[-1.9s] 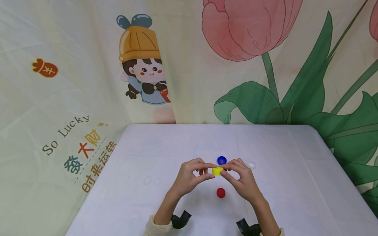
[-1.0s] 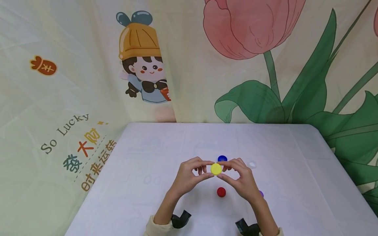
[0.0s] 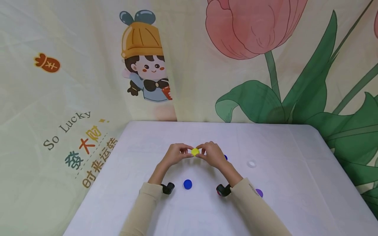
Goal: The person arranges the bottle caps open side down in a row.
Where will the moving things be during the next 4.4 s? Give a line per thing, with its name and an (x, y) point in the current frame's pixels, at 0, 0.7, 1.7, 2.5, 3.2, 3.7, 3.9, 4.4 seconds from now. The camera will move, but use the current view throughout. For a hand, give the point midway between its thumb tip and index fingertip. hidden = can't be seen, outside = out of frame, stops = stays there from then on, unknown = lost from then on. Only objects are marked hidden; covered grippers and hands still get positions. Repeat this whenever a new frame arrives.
yellow bottle cap: (195, 152) (194, 160) stops
blue bottle cap: (226, 158) (226, 158) (226, 158) (223, 159) (227, 165) (227, 168) stops
left hand: (184, 152) (183, 158) (211, 155) (211, 157) (212, 162) (211, 164) (210, 162) (211, 166)
right hand: (186, 152) (186, 159) (215, 151) (214, 158) (218, 163) (219, 166) stops

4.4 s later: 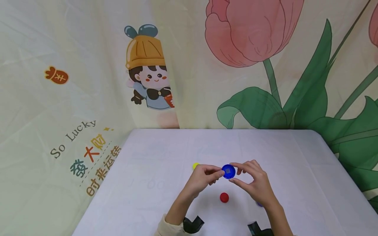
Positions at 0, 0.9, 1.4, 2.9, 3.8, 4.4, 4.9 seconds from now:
blue bottle cap: (228, 172) (226, 168) (226, 171) (228, 167) (227, 164) (225, 169) (226, 168)
left hand: (214, 171) (212, 169) (213, 170) (215, 166) (214, 163) (212, 168) (212, 168)

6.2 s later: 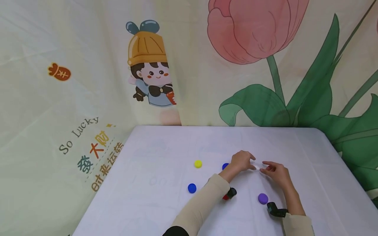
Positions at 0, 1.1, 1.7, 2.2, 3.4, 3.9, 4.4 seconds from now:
white bottle cap: (257, 167) (258, 156) (249, 172) (246, 172) (242, 171) (243, 171) (245, 174)
left hand: (244, 163) (245, 155) (237, 169) (232, 168) (229, 169) (230, 169) (233, 172)
right hand: (250, 165) (248, 157) (242, 171) (238, 171) stops

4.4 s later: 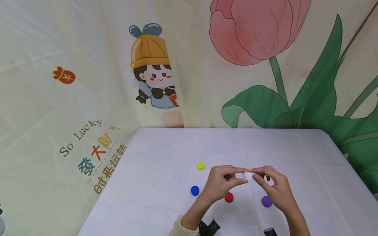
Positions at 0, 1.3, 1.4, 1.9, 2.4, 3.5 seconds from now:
white bottle cap: (249, 176) (249, 174) (249, 174) (252, 169) (260, 159) (263, 172)
left hand: (237, 174) (234, 174) (235, 174) (238, 169) (246, 159) (249, 171)
right hand: (240, 172) (240, 174) (240, 174) (244, 169) (251, 159) (254, 171)

